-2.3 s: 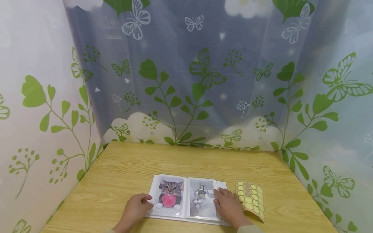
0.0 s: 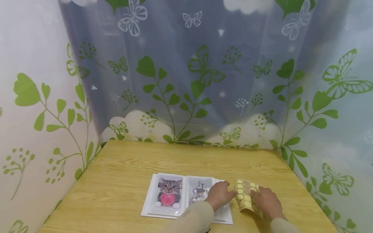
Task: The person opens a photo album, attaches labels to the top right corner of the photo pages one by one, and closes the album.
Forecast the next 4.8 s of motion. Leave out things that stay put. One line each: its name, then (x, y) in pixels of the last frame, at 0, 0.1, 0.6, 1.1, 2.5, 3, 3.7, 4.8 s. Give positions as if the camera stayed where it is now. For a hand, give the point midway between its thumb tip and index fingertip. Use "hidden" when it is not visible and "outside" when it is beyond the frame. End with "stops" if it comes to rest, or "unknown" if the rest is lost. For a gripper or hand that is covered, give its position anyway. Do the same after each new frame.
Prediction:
sheet of round gold stickers: (248, 195) (248, 196) (246, 193) (240, 187) (227, 186) (226, 186) (221, 186) (220, 190)
left hand: (230, 184) (233, 186) (238, 196) (234, 186) (221, 180) stops
right hand: (252, 185) (252, 186) (249, 191) (244, 181) (233, 177) (232, 177) (223, 181) (223, 183)

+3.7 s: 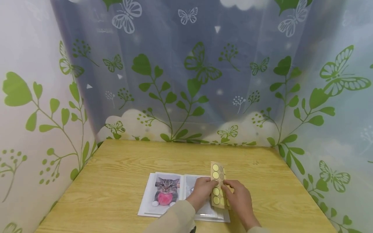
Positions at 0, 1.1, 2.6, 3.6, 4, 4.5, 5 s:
sheet of round gold stickers: (219, 185) (217, 188) (217, 189) (222, 190) (225, 194) (229, 192) (231, 193)
round gold sticker label: hidden (221, 181) (222, 183) (232, 186) (240, 184) (235, 183) (231, 183)
right hand: (221, 180) (220, 182) (222, 183) (232, 181) (237, 179) (234, 179) (229, 180)

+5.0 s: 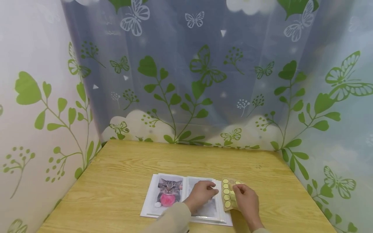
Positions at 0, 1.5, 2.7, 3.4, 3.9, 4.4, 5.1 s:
round gold sticker label: (234, 186) (205, 183) (190, 177) (181, 176) (179, 179) stops
left hand: (216, 185) (176, 190) (171, 197) stops
right hand: (232, 183) (206, 179) (190, 172) (183, 172) (180, 175) (179, 178) (178, 181)

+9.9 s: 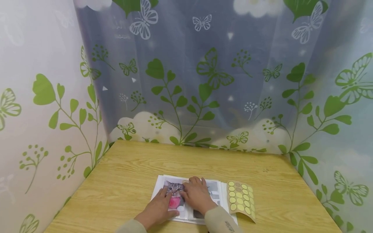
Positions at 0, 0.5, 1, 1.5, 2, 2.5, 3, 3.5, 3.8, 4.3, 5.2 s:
sheet of round gold stickers: (241, 199) (241, 199) (241, 199) (241, 199) (241, 199) (241, 199) (241, 199) (242, 199) (241, 198) (242, 196) (243, 187)
left hand: (176, 198) (176, 198) (176, 195) (178, 190) (188, 185) (205, 182) (225, 185) (228, 188) (229, 191) (234, 191) (235, 183)
right hand: (183, 184) (187, 185) (192, 184) (210, 179) (238, 180) (256, 188) (254, 190) (253, 192) (250, 196) (246, 193) (244, 183)

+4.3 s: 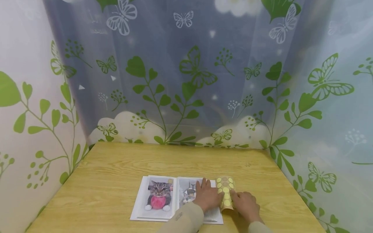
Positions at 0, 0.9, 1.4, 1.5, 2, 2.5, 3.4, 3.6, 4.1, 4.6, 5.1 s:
sheet of round gold stickers: (226, 192) (226, 184) (223, 185) (222, 185) (220, 187) (220, 188) (221, 191) (221, 192) (220, 194) stops
left hand: (218, 187) (219, 179) (213, 170) (212, 170) (211, 171) (214, 175) (214, 179) (214, 179) (216, 180) stops
right hand: (230, 189) (228, 179) (226, 180) (226, 180) (225, 181) (224, 181) (225, 178) (220, 178) (217, 180) stops

